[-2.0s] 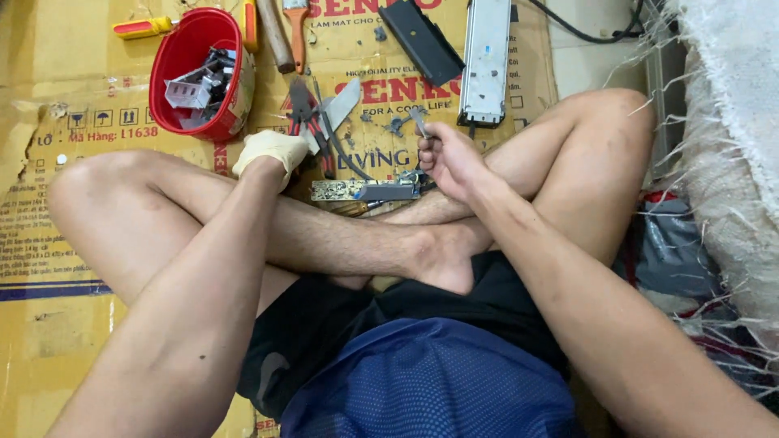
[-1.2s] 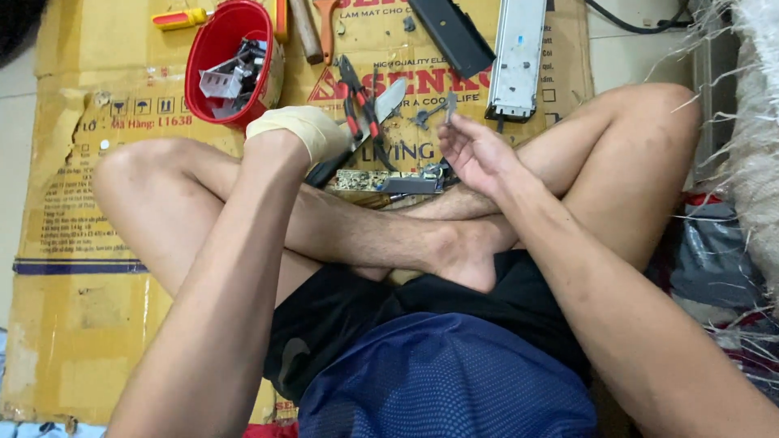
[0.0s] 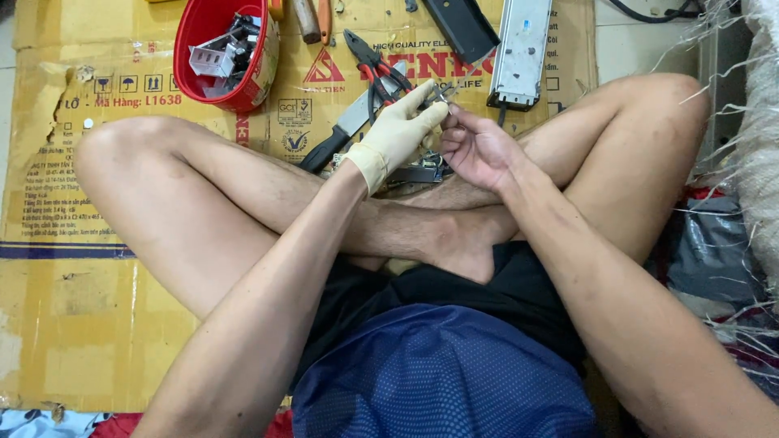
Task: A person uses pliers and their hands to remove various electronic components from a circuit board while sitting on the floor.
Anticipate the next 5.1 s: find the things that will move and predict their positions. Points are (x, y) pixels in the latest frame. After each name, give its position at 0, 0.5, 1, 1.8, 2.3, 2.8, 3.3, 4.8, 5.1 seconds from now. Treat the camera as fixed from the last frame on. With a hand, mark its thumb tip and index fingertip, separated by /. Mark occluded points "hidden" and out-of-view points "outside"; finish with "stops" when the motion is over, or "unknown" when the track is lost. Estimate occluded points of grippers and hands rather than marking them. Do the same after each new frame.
yellow-handled knife: (426, 101) (429, 101) (440, 96) (437, 97) (441, 84) (441, 87) (442, 85) stops
left hand: (446, 105)/(434, 86) (441, 108)/(437, 77) (441, 108)/(430, 93) (432, 115)/(423, 88) (432, 101)/(433, 75) (434, 103)/(429, 79) (429, 96)/(437, 83) (428, 93)/(433, 82) (438, 91)/(436, 78)
right hand: (452, 104)/(461, 110) (453, 105)/(447, 106) (447, 112)/(459, 113) (446, 108)/(453, 111) (453, 107)/(450, 105) (450, 108)/(448, 105) (453, 107)/(446, 100) (452, 98)/(451, 97) (453, 96)/(454, 95)

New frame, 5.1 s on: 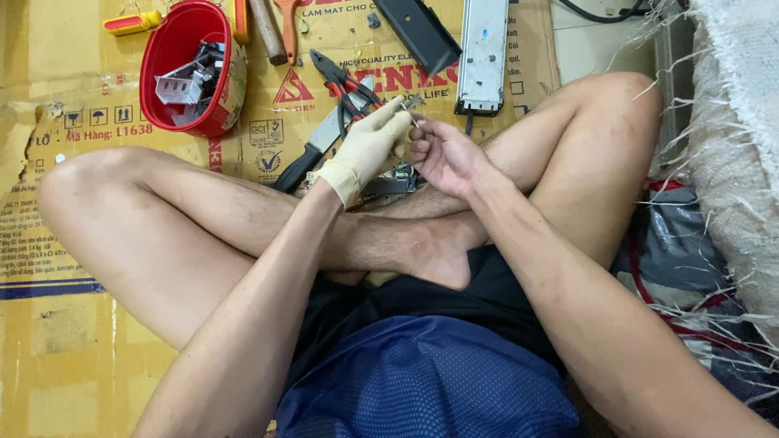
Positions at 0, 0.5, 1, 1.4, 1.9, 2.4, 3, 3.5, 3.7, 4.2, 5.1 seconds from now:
small flat metal plate: (413, 119) (415, 121) (417, 121) (418, 121) (425, 122) (416, 125) (410, 118) (431, 123) (427, 120) stops
yellow-handled knife: (404, 106) (414, 97) (414, 95) (409, 106) (413, 109) (411, 104) (362, 88) (416, 113) (421, 118) (397, 110) (400, 114)
left hand: (405, 115)/(404, 102) (401, 107)/(408, 96) (402, 108)/(409, 98) (409, 113)/(409, 98) (423, 115)/(418, 99) (403, 122)/(405, 103) (365, 96)/(376, 96) (408, 132)/(412, 113) (417, 136)/(416, 113) (398, 115)/(404, 100) (405, 118)/(408, 110)

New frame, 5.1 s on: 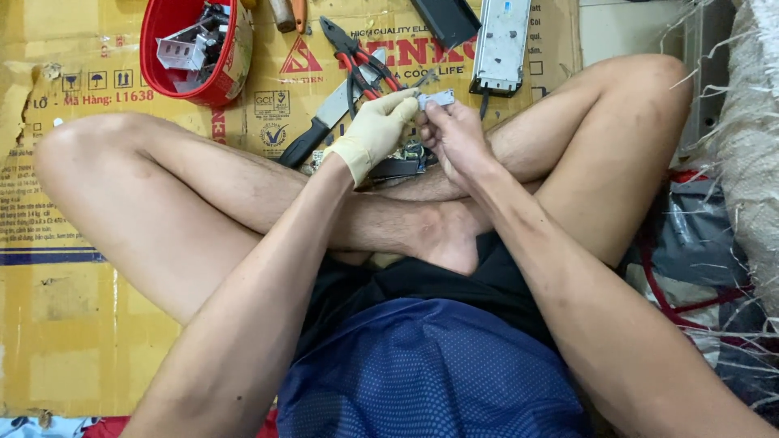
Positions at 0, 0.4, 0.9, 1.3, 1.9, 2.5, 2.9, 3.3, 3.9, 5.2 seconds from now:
small flat metal plate: (437, 100) (441, 99) (426, 113) (424, 117) (427, 115) (425, 115) (426, 114) (424, 127) (421, 112) (423, 111)
yellow-handled knife: (411, 95) (417, 102) (412, 106) (405, 111) (424, 94) (386, 87) (402, 99) (408, 92) (409, 105) (414, 94)
left hand: (416, 99)/(419, 91) (425, 105)/(430, 96) (417, 107)/(420, 92) (415, 111)/(416, 96) (415, 99)/(422, 92) (400, 98)/(402, 86) (405, 98)/(407, 99) (406, 102)/(409, 105) (410, 109)/(413, 111) (409, 109)/(412, 98)
right hand: (431, 100)/(429, 104) (428, 102)/(425, 105) (421, 103)/(425, 119) (419, 109)/(415, 131) (423, 106)/(419, 127) (422, 107)/(415, 126) (414, 115)/(420, 98) (427, 108)/(419, 100) (423, 123)/(425, 106) (419, 111)/(429, 107)

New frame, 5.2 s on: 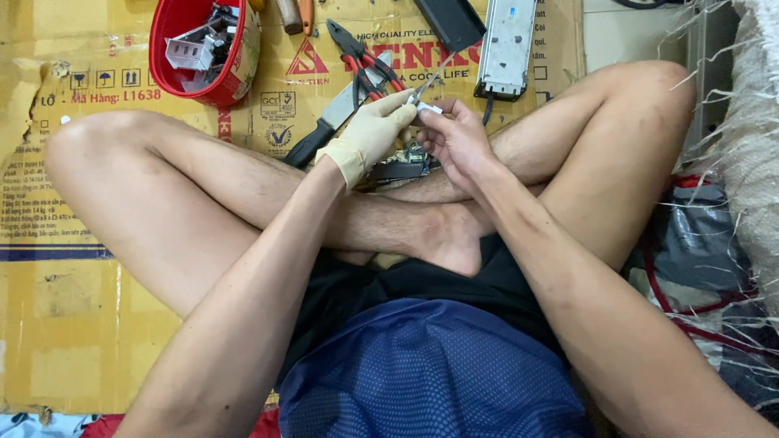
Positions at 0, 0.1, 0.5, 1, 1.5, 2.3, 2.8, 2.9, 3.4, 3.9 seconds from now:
small flat metal plate: (428, 109) (429, 108) (430, 97) (430, 101) (414, 95) (410, 93) (414, 92) (413, 92) (420, 98) (420, 99)
yellow-handled knife: (420, 92) (416, 94) (418, 90) (419, 88) (427, 100) (422, 99) (425, 100) (429, 95) (426, 90) (401, 80)
left hand: (414, 108)/(418, 96) (414, 107)/(419, 96) (415, 101)/(418, 92) (412, 101)/(411, 90) (425, 114)/(423, 98) (413, 103)/(412, 94) (415, 108)/(403, 81) (418, 109)/(397, 84) (414, 100)/(408, 83) (402, 94)/(400, 87)
right hand: (425, 110)/(434, 105) (421, 107)/(432, 103) (435, 96)/(439, 99) (443, 93)/(439, 95) (426, 114)/(429, 100) (422, 108)/(427, 100) (429, 110)/(427, 101) stops

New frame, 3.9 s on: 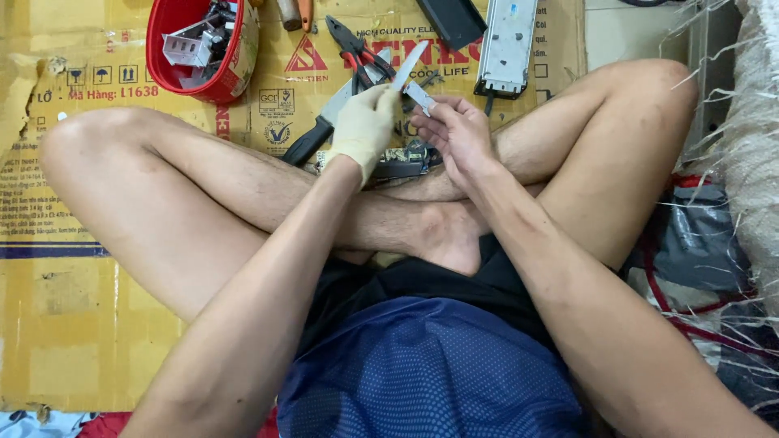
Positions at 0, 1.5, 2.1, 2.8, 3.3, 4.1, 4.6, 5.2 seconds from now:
small flat metal plate: (420, 97) (427, 86) (426, 88) (428, 88) (432, 87) (427, 103) (406, 97) (218, 40)
yellow-handled knife: (402, 78) (418, 108) (416, 108) (418, 110) (422, 107) (392, 84) (365, 79) (259, 103)
left hand: (402, 92)/(400, 85) (426, 102)/(433, 119) (424, 98)/(428, 103) (429, 102)/(433, 103) (432, 103)/(435, 98) (404, 87)/(404, 92) (393, 101)/(393, 94) (210, 50)/(223, 45)
right hand: (431, 105)/(433, 99) (432, 101)/(439, 104) (431, 106)/(433, 105) (432, 106)/(434, 103) (432, 103)/(434, 104) (432, 109)/(437, 109) (433, 97)/(432, 105) (436, 104)/(429, 116)

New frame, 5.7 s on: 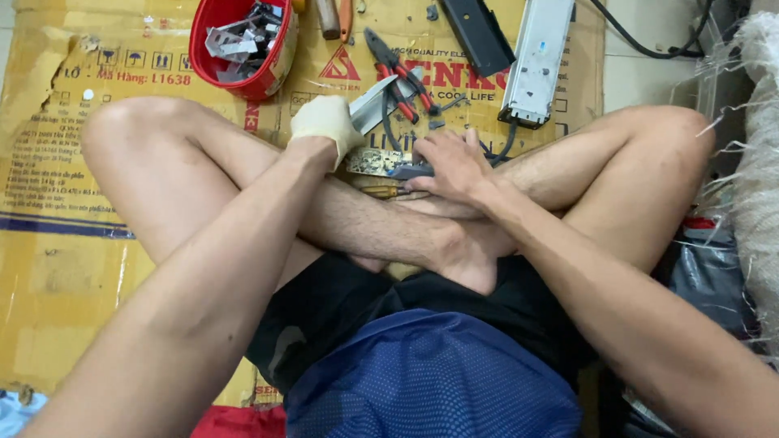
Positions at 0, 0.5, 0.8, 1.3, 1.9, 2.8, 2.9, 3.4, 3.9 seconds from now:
red and black pliers: (396, 69) (396, 59) (398, 57) (388, 70) (333, 113) stops
yellow-handled knife: (360, 102) (344, 70) (333, 63) (319, 47) (332, 40) (338, 26) (343, 20) (329, 57) (329, 57)
black-handled broad knife: (362, 119) (341, 90) (336, 77) (360, 92) stops
narrow circuit board: (397, 164) (394, 155) (394, 155) (394, 155) (390, 155) (480, 77) (465, 77) (486, 61) (518, 54)
long black plastic cover: (478, 33) (478, 33) (478, 33) (478, 33) (478, 33) (482, 26) (477, 26) (493, 20) (498, 28)
orange-handled paintbrush: (346, 12) (346, 12) (346, 12) (346, 12) (346, 12) (346, 12) (346, 12) outside (428, 48)
left hand: (351, 141)/(340, 127) (340, 107)/(330, 97) (323, 94)/(307, 81) (334, 57)/(338, 82) (326, 67)/(318, 78) (344, 86)/(318, 61) (365, 70)/(344, 48) (381, 43)/(373, 18) (399, 90)/(409, 68)
right hand: (405, 187)/(423, 163) (413, 110)/(428, 85) (415, 97)/(421, 106) (398, 76)/(397, 95) (411, 174)/(398, 140) (480, 104)/(501, 68) (471, 108)/(499, 59) (488, 113)/(461, 75) (485, 101)/(499, 92)

